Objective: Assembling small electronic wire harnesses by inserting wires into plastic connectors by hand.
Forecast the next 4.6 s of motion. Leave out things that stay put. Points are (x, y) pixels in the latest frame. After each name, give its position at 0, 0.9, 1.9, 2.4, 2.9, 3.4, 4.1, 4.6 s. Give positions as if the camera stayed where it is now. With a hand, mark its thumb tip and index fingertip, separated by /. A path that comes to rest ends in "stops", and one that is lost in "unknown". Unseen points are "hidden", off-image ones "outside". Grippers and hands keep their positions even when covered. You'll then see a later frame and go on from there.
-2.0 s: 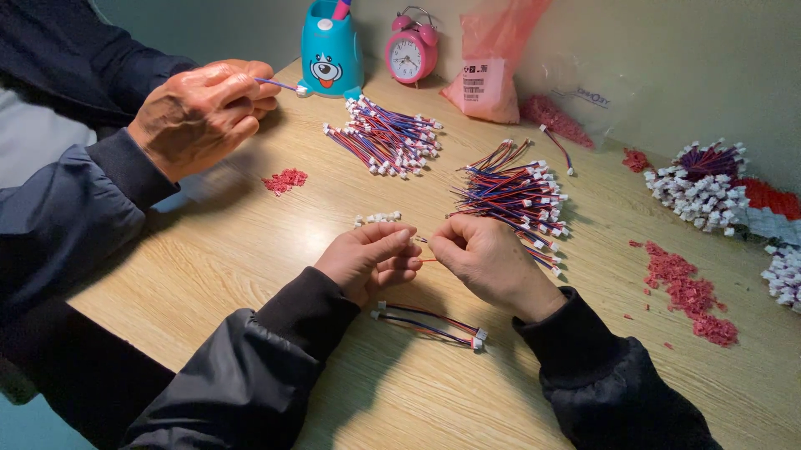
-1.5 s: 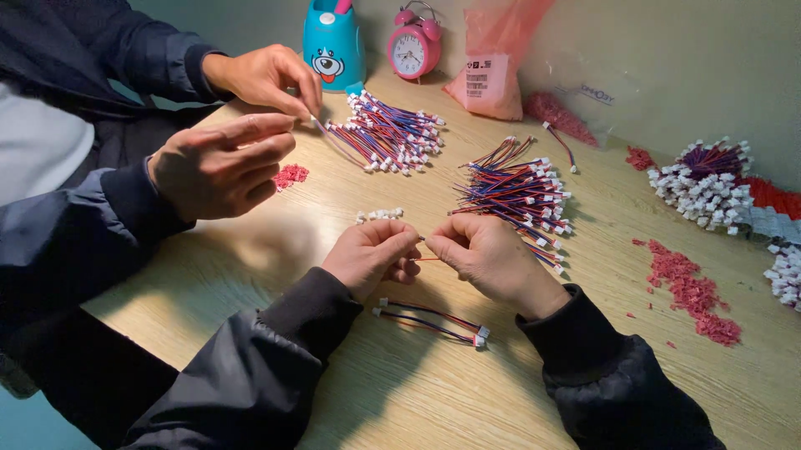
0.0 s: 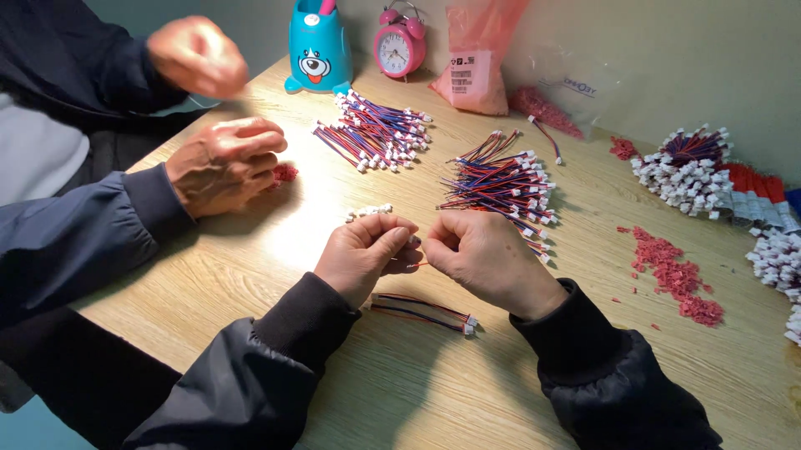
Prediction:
red and blue wire harness: (423, 250) (493, 292) (422, 260) (390, 236) stops
small white plastic connector: hidden (475, 272) (410, 248) (381, 228) (380, 230) (379, 229) (363, 222) (376, 226)
left hand: (409, 232)/(415, 227) (469, 267)/(475, 261) (405, 239)/(408, 238) (375, 224)/(383, 223) (376, 225)/(381, 224) (374, 224)/(380, 224) (357, 217)/(364, 218) (368, 219)/(374, 221)
right hand: (426, 245)/(433, 251) (511, 294)/(520, 301) (425, 256)/(431, 262) (388, 236)/(393, 238) (385, 227)/(387, 232) (385, 229)/(386, 233) (394, 229)/(397, 232) (387, 231)/(385, 230)

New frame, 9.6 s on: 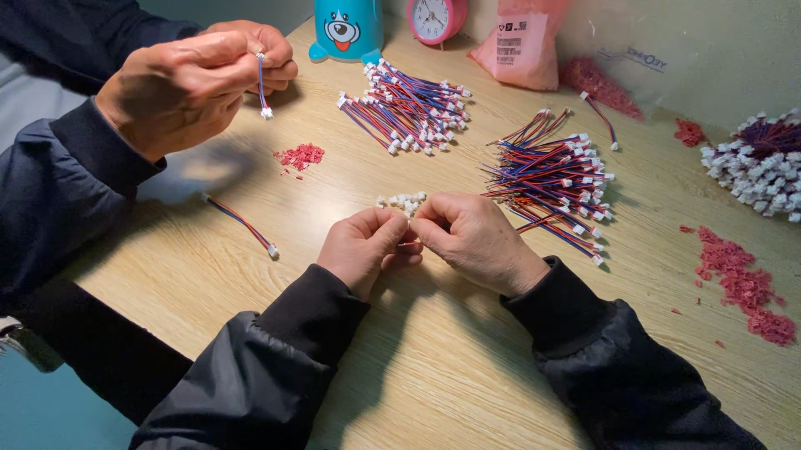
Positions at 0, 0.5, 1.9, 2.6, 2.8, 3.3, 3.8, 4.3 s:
red and blue wire harness: (412, 231) (410, 218) (414, 221) (303, 224) stops
red and blue wire harness: hidden hidden hidden (517, 229) (524, 228) (549, 220) (566, 193) (516, 241)
left hand: (411, 220)/(411, 225) (397, 208)/(404, 217) (404, 209)/(410, 223) (279, 196)/(267, 174) (454, 246)/(456, 220) (490, 240)/(490, 234) (524, 213)/(537, 181) (499, 240)/(507, 240)
right hand: (414, 223)/(415, 226) (410, 220)/(408, 222) (414, 224)/(426, 236) (578, 205)/(564, 202) (570, 223)/(565, 212) (587, 217)/(591, 196) (604, 209)/(619, 170) (537, 243)/(538, 192)

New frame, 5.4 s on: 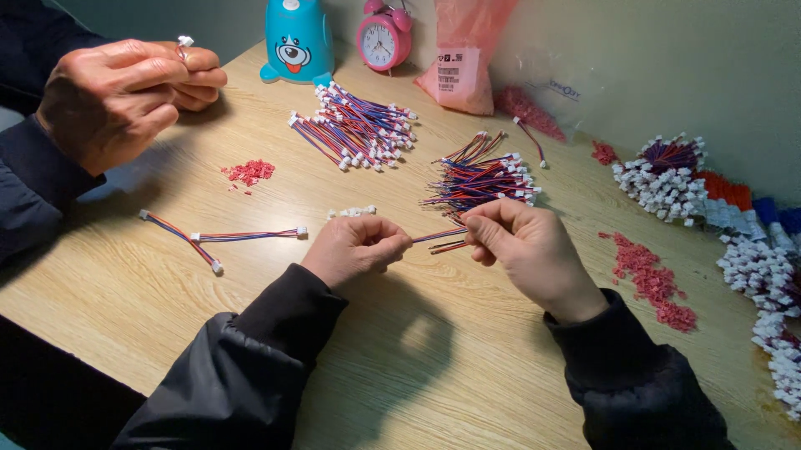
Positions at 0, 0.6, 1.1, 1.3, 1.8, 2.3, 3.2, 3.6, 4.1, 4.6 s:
red and blue wire harness: (438, 235) (407, 242) (410, 225) (409, 226) (404, 225) (404, 230) (408, 242) (405, 249) (416, 236) (416, 238)
left hand: (407, 245)/(406, 245) (399, 246)/(399, 245) (394, 226)/(393, 223) (392, 224)/(391, 224) (393, 225)/(392, 227) (393, 226)/(394, 225) (400, 238)/(396, 239) (398, 243)/(397, 242) (328, 214)/(327, 204) (340, 225)/(333, 227)
right hand: (468, 221)/(463, 221) (411, 244)/(412, 247) (428, 231)/(428, 236) (424, 231)/(425, 237) (418, 231)/(413, 231) (413, 232)/(407, 233) (415, 246)/(412, 245) (417, 250)/(414, 252) (425, 241)/(423, 242) (423, 243)/(420, 243)

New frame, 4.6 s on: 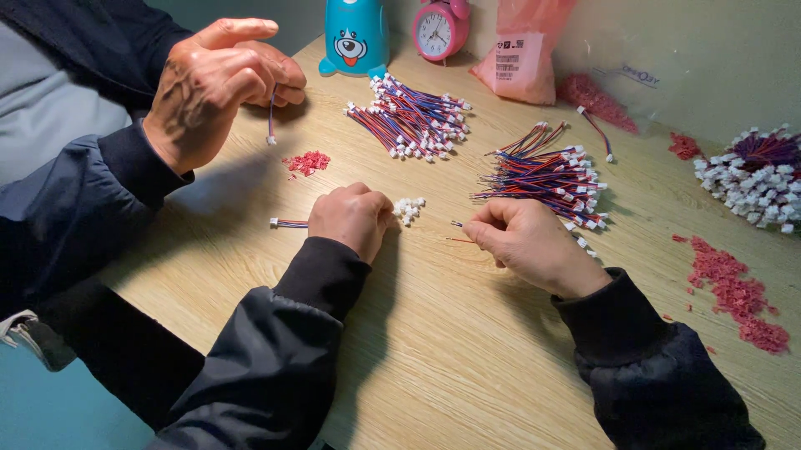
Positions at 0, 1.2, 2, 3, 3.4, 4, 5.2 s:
red and blue wire harness: (464, 231) (451, 234) (453, 235) (450, 238) (447, 239) (440, 239) (431, 219)
left hand: (389, 216)/(382, 217) (432, 216)/(439, 225) (439, 217)/(441, 229) (437, 220)/(441, 227) (435, 221)/(436, 227) (434, 221)/(433, 228) (418, 209)/(419, 204)
right hand: (472, 237)/(469, 237) (455, 234)/(457, 240) (456, 234)/(462, 242) (453, 243)/(454, 243) (452, 235)/(454, 245) (446, 235)/(445, 237) (436, 224)/(439, 227)

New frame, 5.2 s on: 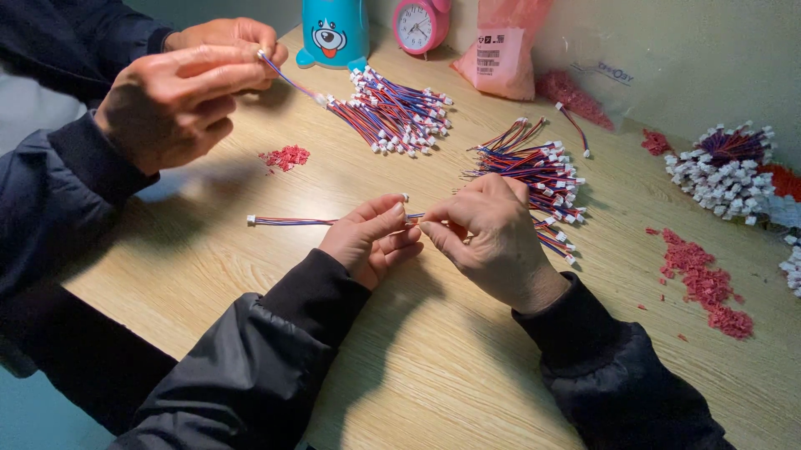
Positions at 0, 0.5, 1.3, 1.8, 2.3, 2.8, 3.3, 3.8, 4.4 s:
red and blue wire harness: (417, 217) (421, 216) (422, 221) (417, 223) (299, 227) (310, 237) stops
red and blue wire harness: hidden hidden hidden hidden (505, 233) (506, 229) (527, 221) (500, 241) (482, 238)
left hand: (401, 207)/(403, 202) (406, 208)/(405, 201) (408, 212)/(406, 203) (403, 213)/(400, 201) (242, 201)/(243, 206) (420, 245)/(428, 225) (514, 253)/(522, 215) (500, 253)/(503, 247) (443, 252)/(440, 251)
right hand: (421, 223)/(424, 225) (428, 221)/(432, 225) (426, 221)/(432, 228) (415, 225)/(422, 229) (564, 222)/(556, 214) (544, 226)/(541, 220) (548, 225)/(549, 222) (502, 230)/(493, 229) (530, 221)/(526, 220)

